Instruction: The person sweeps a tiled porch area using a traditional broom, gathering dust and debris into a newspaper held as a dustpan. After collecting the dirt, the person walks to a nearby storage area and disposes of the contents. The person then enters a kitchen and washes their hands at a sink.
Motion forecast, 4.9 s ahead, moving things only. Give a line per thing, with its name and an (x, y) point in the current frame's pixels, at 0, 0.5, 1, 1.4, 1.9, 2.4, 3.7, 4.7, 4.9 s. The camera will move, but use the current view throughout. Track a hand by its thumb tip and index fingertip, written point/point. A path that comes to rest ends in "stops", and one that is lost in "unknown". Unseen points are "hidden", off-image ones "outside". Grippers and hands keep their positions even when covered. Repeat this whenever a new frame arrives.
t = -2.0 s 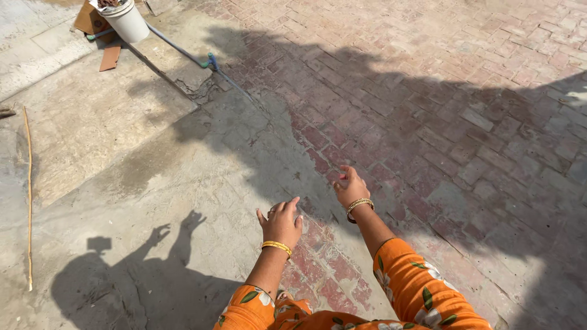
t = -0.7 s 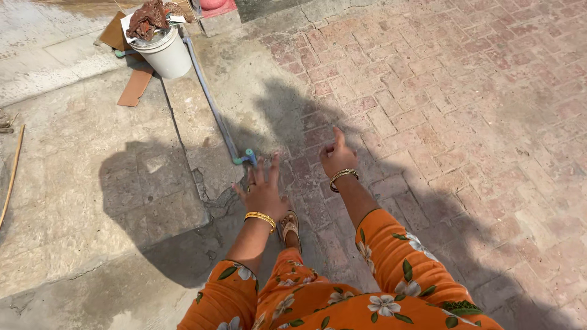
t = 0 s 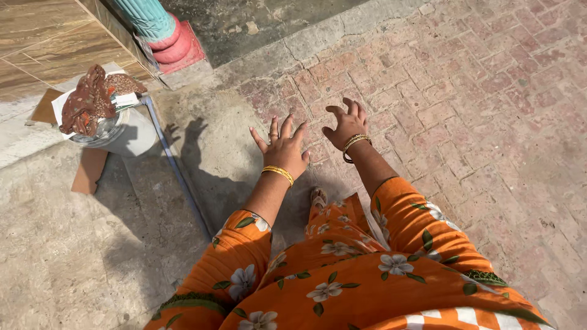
left hand: (305, 156)/(304, 126) (232, 22)/outside outside outside outside outside outside outside outside
right hand: (325, 142)/(329, 119) (244, 7)/outside outside outside outside outside outside outside outside

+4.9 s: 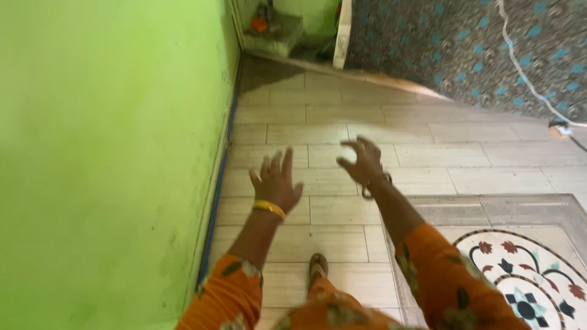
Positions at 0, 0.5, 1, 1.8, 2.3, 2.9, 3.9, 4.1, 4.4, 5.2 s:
left hand: (301, 185)/(288, 149) (269, 82)/(255, 57) (258, 18)/outside outside outside outside outside outside outside outside
right hand: (336, 161)/(342, 145) (294, 63)/(298, 53) (284, 13)/(289, 6) outside outside outside outside outside outside outside

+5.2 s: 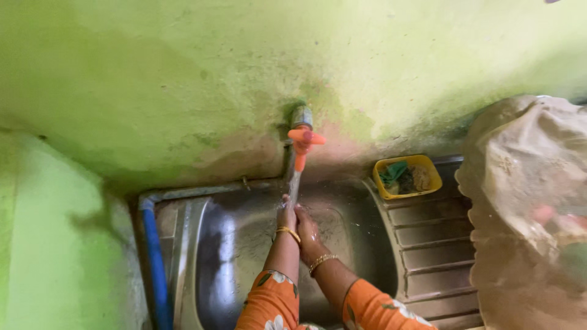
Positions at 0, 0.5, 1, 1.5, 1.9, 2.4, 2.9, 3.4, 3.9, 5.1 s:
left hand: (286, 192)/(299, 203) (286, 206)/(294, 209) (283, 222)/(288, 215) (292, 190)/(298, 195) (293, 193)/(293, 183) (287, 197)/(293, 198) (289, 201)/(290, 198) (296, 209)/(295, 205) (319, 257)/(293, 226) (358, 288)/(361, 287)
right hand: (298, 208)/(289, 209) (278, 222)/(279, 226) (282, 205)/(284, 216) (313, 173)/(304, 171) (291, 120)/(301, 125) (288, 131)/(313, 137) (292, 150)/(287, 130) (278, 139)/(296, 134) (320, 176)/(309, 171) (359, 268)/(346, 273)

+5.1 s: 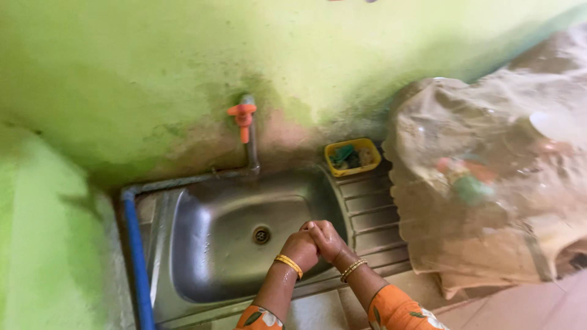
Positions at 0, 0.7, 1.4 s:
left hand: (315, 250)/(318, 249) (398, 268)/(397, 263) outside
right hand: (308, 224)/(301, 234) (413, 240)/(384, 228) outside/(536, 307)

